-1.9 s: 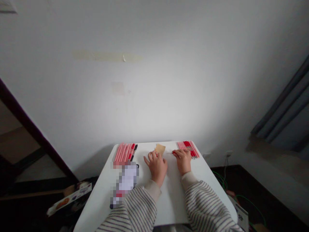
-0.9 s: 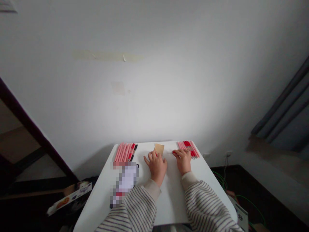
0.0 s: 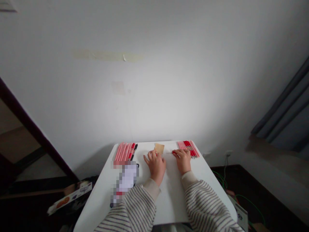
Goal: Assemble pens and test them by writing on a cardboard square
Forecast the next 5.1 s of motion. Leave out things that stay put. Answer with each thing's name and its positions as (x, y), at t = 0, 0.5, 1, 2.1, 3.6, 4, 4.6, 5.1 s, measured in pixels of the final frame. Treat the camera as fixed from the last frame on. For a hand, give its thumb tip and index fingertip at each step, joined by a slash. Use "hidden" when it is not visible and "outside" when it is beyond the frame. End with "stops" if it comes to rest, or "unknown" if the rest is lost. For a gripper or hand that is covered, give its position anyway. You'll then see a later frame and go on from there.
left hand: (162, 159)/(161, 157) (163, 158)/(161, 157) (164, 158)/(162, 155) (166, 159)/(167, 159) (164, 158)/(165, 158) (163, 157)/(163, 156) (160, 157)/(160, 154) (160, 156)/(160, 154)

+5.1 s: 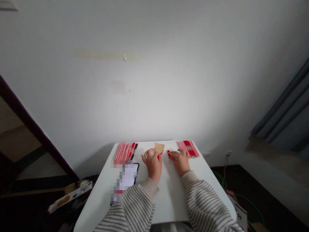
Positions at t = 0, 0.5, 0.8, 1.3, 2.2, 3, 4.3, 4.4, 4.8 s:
left hand: (160, 156)/(160, 154) (160, 156)/(160, 154) (161, 156)/(162, 155) (164, 158)/(165, 156) (164, 158)/(164, 157) (161, 156)/(161, 156) (148, 155)/(148, 150) (148, 156)/(149, 151) (149, 157)/(150, 153)
right hand: (171, 156)/(168, 153) (172, 155)/(168, 153) (171, 154)/(169, 151) (170, 154)/(169, 155) (174, 152)/(171, 151) (169, 156)/(167, 156) (174, 154)/(170, 153) (177, 154)/(172, 152) (177, 156)/(173, 155)

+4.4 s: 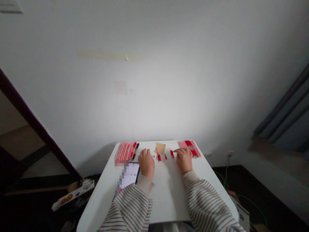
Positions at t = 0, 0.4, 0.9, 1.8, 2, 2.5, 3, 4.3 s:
left hand: (149, 155)/(150, 150) (150, 157)/(151, 153) (150, 156)/(150, 153) (150, 156)/(151, 153) (150, 156)/(151, 153) (149, 156)/(150, 151) (155, 155)/(156, 151) (165, 157)/(165, 156)
right hand: (178, 154)/(173, 152) (177, 155)/(174, 155) (177, 154)/(174, 152) (167, 158)/(165, 155) (167, 158)/(166, 156) (168, 158)/(167, 158) (169, 159)/(167, 159) (175, 151)/(173, 151)

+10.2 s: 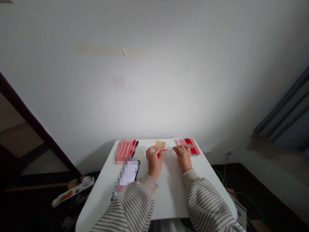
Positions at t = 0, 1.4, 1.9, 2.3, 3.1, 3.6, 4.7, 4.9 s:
thin red pen part: (165, 150) (167, 152) (172, 149) hidden hidden hidden hidden hidden
right hand: (176, 149)/(172, 149) (171, 152)/(168, 150) (173, 150)/(171, 148) (174, 149)/(173, 147) (171, 154)/(168, 154) (171, 155)/(166, 155) stops

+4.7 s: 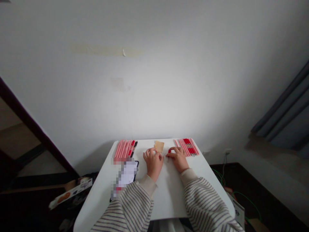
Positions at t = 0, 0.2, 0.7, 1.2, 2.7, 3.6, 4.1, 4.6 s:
left hand: (160, 156)/(161, 157) (161, 155)/(161, 156) (159, 153)/(159, 152) (157, 153)/(158, 151) (159, 153)/(160, 152) (159, 153)/(160, 152) (160, 153)/(160, 152) (160, 153)/(160, 149)
right hand: (170, 156)/(165, 155) (171, 156)/(165, 155) (170, 153)/(167, 152) (172, 150)/(169, 148) stops

